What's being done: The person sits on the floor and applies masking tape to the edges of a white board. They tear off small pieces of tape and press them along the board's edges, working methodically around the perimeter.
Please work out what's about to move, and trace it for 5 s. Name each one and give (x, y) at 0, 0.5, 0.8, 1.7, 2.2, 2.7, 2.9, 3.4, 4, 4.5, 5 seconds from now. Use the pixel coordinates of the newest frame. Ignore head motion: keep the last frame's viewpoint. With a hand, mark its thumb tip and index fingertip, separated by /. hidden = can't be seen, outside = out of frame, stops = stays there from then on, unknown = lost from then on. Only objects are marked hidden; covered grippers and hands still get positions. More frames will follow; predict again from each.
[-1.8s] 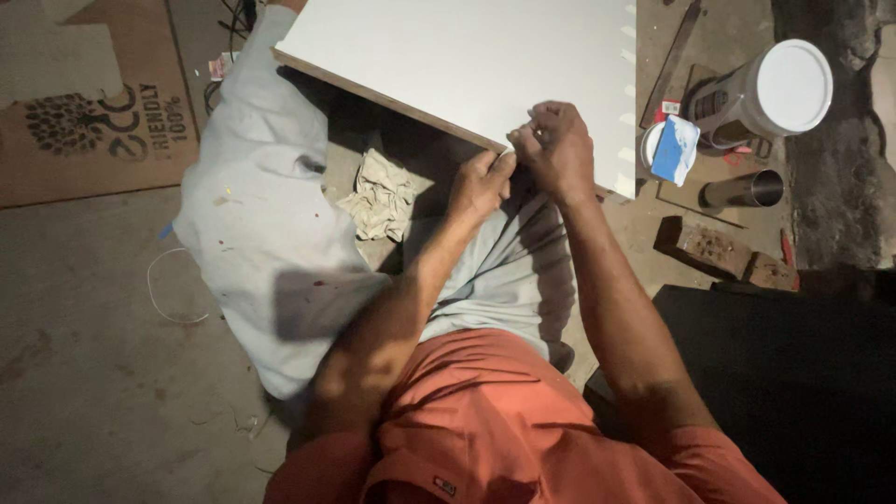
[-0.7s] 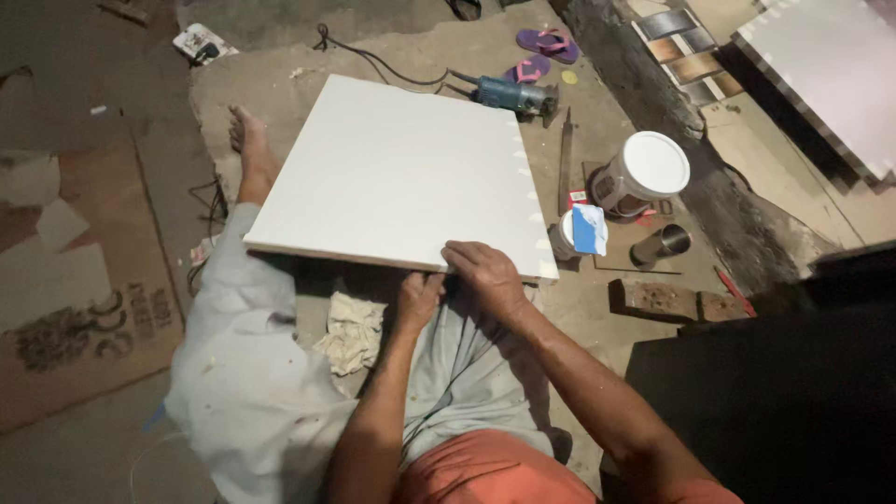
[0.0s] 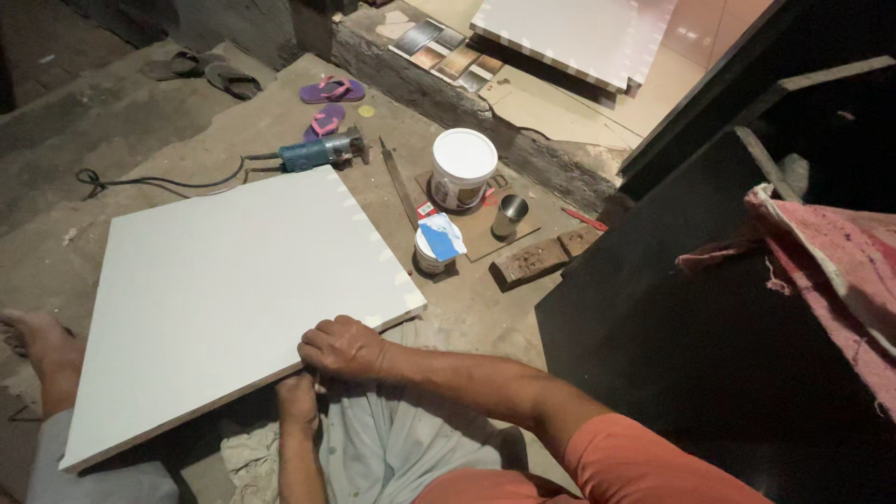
roll of masking tape: hidden (306, 377) (284, 396) (300, 379) (300, 380) (301, 380) (301, 377) (315, 383) (251, 414) (263, 404) (261, 401)
left hand: (313, 358)/(319, 358) (313, 372)/(306, 366) (314, 398)/(284, 373) (280, 365)/(300, 373) (281, 368)/(300, 378) (287, 358)/(292, 370) (286, 361)/(299, 369) (286, 355)/(296, 365) (260, 410)/(235, 394) (260, 402)/(225, 396) (231, 384)/(253, 386)
right hand: (316, 360)/(309, 349) (314, 366)/(309, 346) (305, 388)/(302, 367) (265, 355)/(272, 342) (300, 368)/(268, 360) (293, 377)/(259, 357) (282, 366)/(261, 352) (276, 372)/(260, 361) (269, 394)/(249, 366) (252, 395)/(257, 385) (212, 375)/(216, 350)

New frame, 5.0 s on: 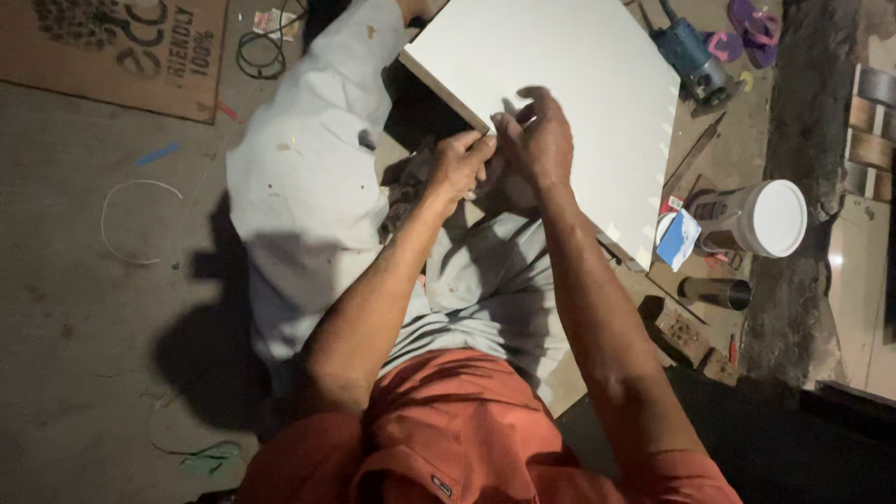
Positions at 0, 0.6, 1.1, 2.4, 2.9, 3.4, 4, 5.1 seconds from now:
roll of masking tape: (486, 171) hidden hidden (461, 144) (428, 126) (434, 136) (442, 128) (456, 147)
left hand: (494, 137)/(493, 155) (493, 124)/(495, 140) (489, 119)/(489, 121) (467, 146)/(467, 110) (422, 55)/(399, 26) (426, 62)/(420, 46) (461, 142)/(441, 133) (459, 115)/(454, 133)
right hand: (502, 117)/(521, 106) (495, 150)/(493, 119) (484, 146)/(491, 109) (471, 132)/(475, 116) (447, 100)/(453, 91) (454, 111)/(461, 108) (462, 123)/(461, 112) (470, 96)/(492, 68)

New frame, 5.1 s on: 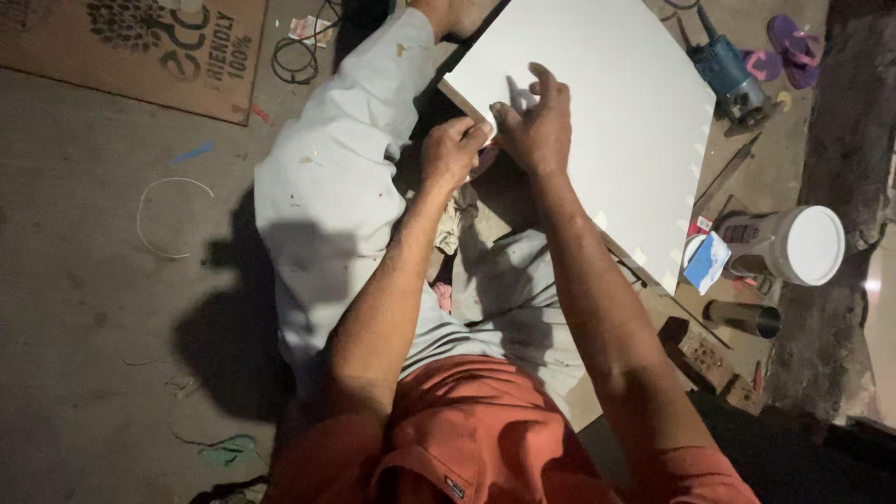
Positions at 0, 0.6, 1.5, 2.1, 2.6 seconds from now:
roll of masking tape: (483, 157) (480, 148) (484, 172) (460, 123) (455, 111)
left hand: (488, 126)/(482, 143) (479, 128)/(481, 137) (479, 123)/(493, 120) (461, 130)/(462, 96) (461, 110)/(442, 90)
right hand: (500, 108)/(525, 80) (501, 146)/(500, 111) (484, 129)/(491, 105) (480, 129)/(487, 100) (479, 87)/(485, 74)

